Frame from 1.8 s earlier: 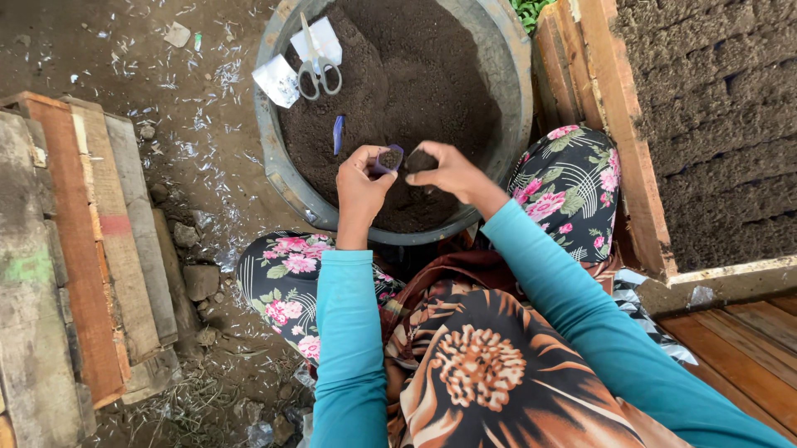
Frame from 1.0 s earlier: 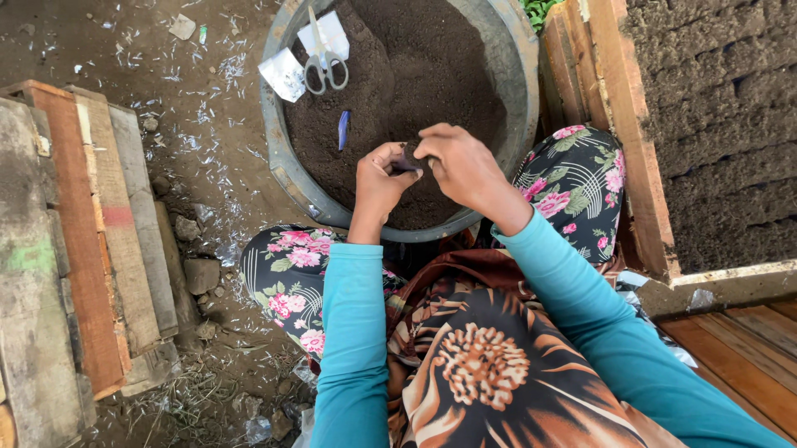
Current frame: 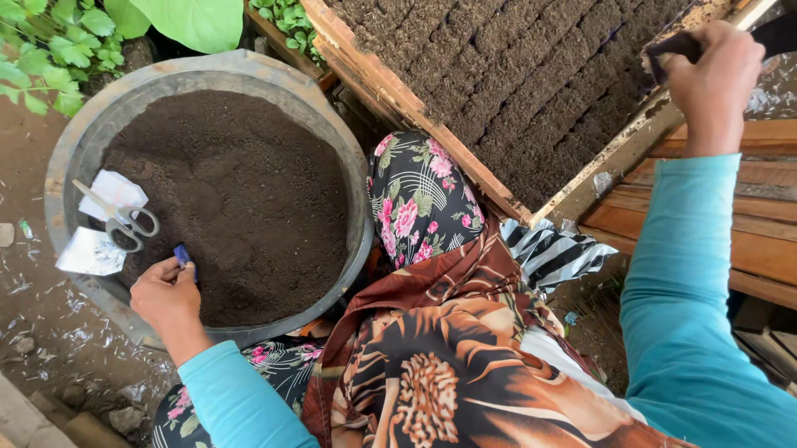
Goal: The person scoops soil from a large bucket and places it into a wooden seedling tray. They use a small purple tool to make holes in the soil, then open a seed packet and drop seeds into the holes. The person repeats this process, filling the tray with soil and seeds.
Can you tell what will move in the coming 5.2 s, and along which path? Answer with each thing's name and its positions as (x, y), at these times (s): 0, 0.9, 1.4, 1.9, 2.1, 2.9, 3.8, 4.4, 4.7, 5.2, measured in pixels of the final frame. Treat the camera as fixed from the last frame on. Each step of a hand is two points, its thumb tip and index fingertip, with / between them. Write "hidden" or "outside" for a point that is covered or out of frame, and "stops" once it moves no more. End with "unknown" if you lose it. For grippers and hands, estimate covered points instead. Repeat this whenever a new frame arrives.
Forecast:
small purple plastic pouch: (183, 256) (189, 262) (229, 252) (231, 257) (233, 269) (254, 259) (257, 257) (370, 175) (668, 26) hidden
left hand: (188, 267)/(179, 261) (179, 275)/(178, 270) (218, 264)/(221, 265) (222, 263)/(213, 262) (228, 269)/(224, 265) (259, 259)/(240, 253) (259, 272)/(232, 246) (316, 227)/(284, 188) (177, 266)/(144, 261) (188, 264)/(187, 266)
right hand: (670, 56)/(683, 38) (260, 205)/(247, 199) (243, 235)/(237, 219) (285, 192)/(297, 180) (269, 206)/(275, 203) (207, 195)/(204, 187) (270, 240)/(260, 249) (374, 186)/(359, 161) (680, 34)/(689, 14) (689, 68)/(656, 43)

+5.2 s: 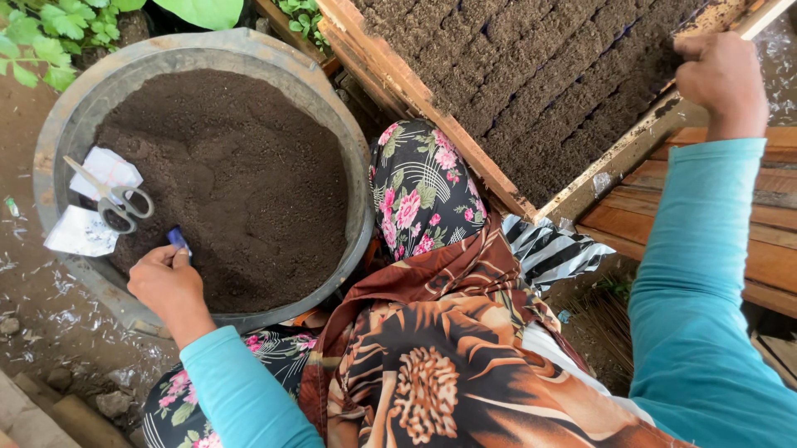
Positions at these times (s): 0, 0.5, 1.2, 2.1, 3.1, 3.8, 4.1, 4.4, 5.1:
small purple plastic pouch: (178, 240) (170, 255) (229, 250) (250, 264) (251, 265) (336, 195) (653, 25) (693, 33) hidden
small purple plastic pouch: hidden hidden hidden hidden hidden hidden hidden (178, 238) (185, 252)
left hand: (183, 252)/(181, 253) (171, 265)/(174, 262) (227, 260)/(214, 257) (249, 266)/(230, 258) (240, 275)/(226, 255) (292, 238)/(253, 191) (188, 251)/(154, 242) (188, 248)/(180, 247) (184, 262)/(185, 260)
right hand: (698, 74)/(666, 46) (362, 121)/(347, 90) (307, 224)/(321, 211) (225, 192)/(213, 203) (267, 248)/(256, 252) (342, 204)/(323, 178) (661, 28)/(675, 12) (693, 44)/(714, 29) (338, 117)/(327, 107)

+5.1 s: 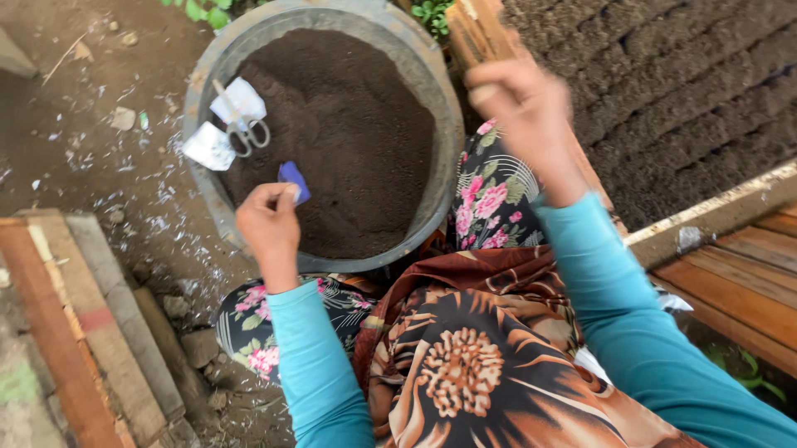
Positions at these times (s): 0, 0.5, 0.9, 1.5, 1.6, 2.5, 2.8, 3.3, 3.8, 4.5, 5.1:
small purple plastic pouch: (294, 183) (331, 191) (338, 191) (335, 196) (332, 198) (345, 205) (339, 205) (344, 201) (391, 196) outside hidden
small purple plastic pouch: hidden hidden (354, 180) (419, 145) stops
left hand: (290, 191)/(293, 189) (321, 181)/(329, 195) (336, 193)/(328, 192) (334, 201)/(333, 190) (333, 200)/(329, 189) (352, 203)/(333, 193) (342, 207)/(331, 196) (333, 209)/(328, 188) (398, 215)/(371, 158) (374, 204)/(365, 176) (367, 208)/(360, 180)
right hand: (479, 90)/(473, 77) (341, 189)/(340, 181) (348, 200)/(343, 182) (351, 149)/(358, 138) (352, 158)/(358, 158) (331, 133)/(327, 126) (326, 155)/(313, 155) (358, 195)/(349, 193) (398, 209)/(377, 177) outside outside

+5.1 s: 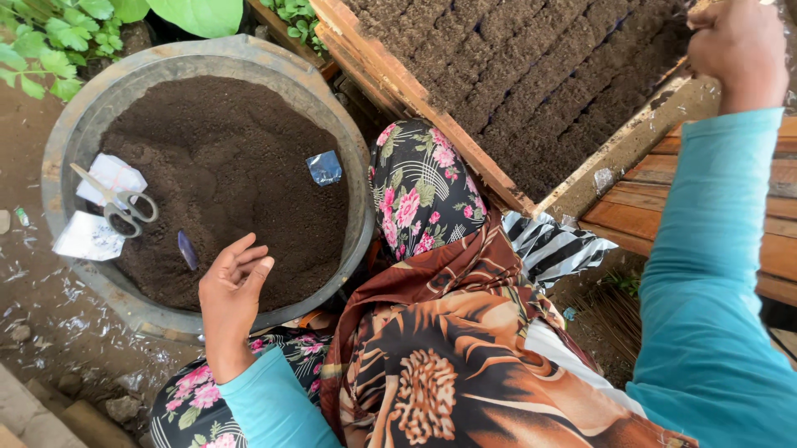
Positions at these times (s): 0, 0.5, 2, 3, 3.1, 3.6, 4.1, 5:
small purple plastic pouch: (324, 168) (319, 166) (253, 229) (279, 243) (276, 243) (271, 241) (275, 242) (725, 5)
left hand: (267, 263)/(253, 235) (213, 261)/(186, 240) (228, 248)/(222, 248) (260, 254)/(239, 247) (260, 255)/(238, 249) (247, 257)/(237, 244) (271, 268)/(255, 251) (183, 259)/(157, 249)
right hand: (716, 47)/(688, 21) (311, 160)/(312, 162) (288, 216)/(300, 198) (219, 191)/(211, 189) (215, 192)/(211, 185) (271, 246)/(257, 249) (266, 236)/(258, 246) outside

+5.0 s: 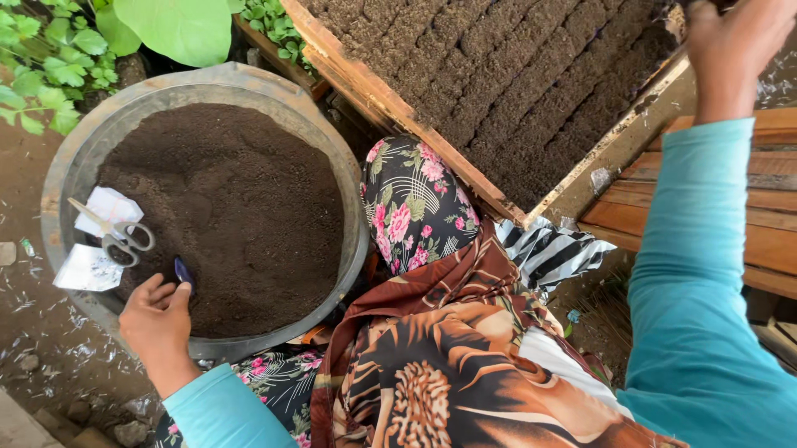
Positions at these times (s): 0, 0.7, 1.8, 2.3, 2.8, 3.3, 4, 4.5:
small purple and silver plastic pouch: (183, 273) (180, 277) (243, 267) (251, 266) (244, 267) (194, 270) (172, 305) (171, 308)
left hand: (185, 287)/(159, 279) (178, 286)/(177, 281) (229, 281)/(235, 279) (243, 276)/(247, 279) (234, 278)/(239, 279) (197, 301)/(165, 283) (162, 307)/(167, 301) (164, 307)/(173, 309)
right hand: outside (541, 32)/(558, 8) (253, 257)/(244, 227) (257, 252)/(250, 227) (254, 238)/(253, 233) (209, 265)/(218, 274) (114, 240)/(140, 239) (126, 243)/(147, 218)

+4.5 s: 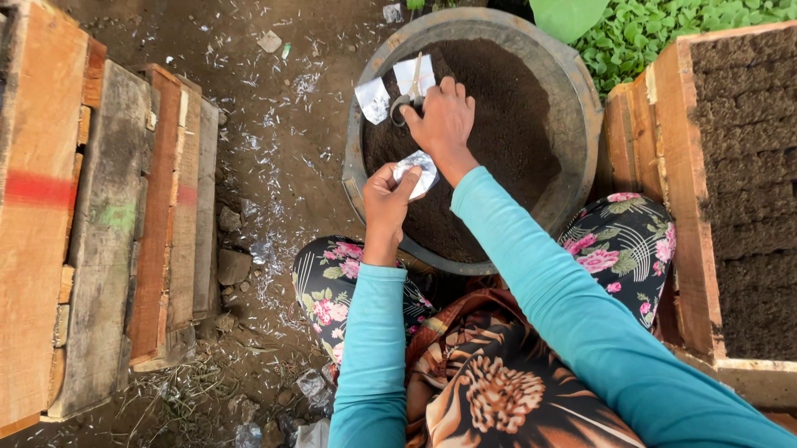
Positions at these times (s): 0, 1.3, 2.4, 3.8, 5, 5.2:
small purple and silver plastic pouch: (416, 174) (462, 183) (445, 191) (442, 195) (433, 191) (430, 190)
gray-handled scissors: (412, 95) (497, 176) (481, 204) (480, 206) (410, 81) (417, 96)
left hand: (416, 169)/(417, 176) (469, 183)/(465, 180) (460, 184)/(458, 183) (460, 188)/(456, 185) (448, 188)/(426, 158) (444, 184)/(413, 154)
right hand: (405, 108)/(432, 104) (470, 189)/(476, 190) (476, 224)/(486, 218) (472, 222)/(489, 220) (424, 107)/(436, 86) (429, 119)/(433, 121)

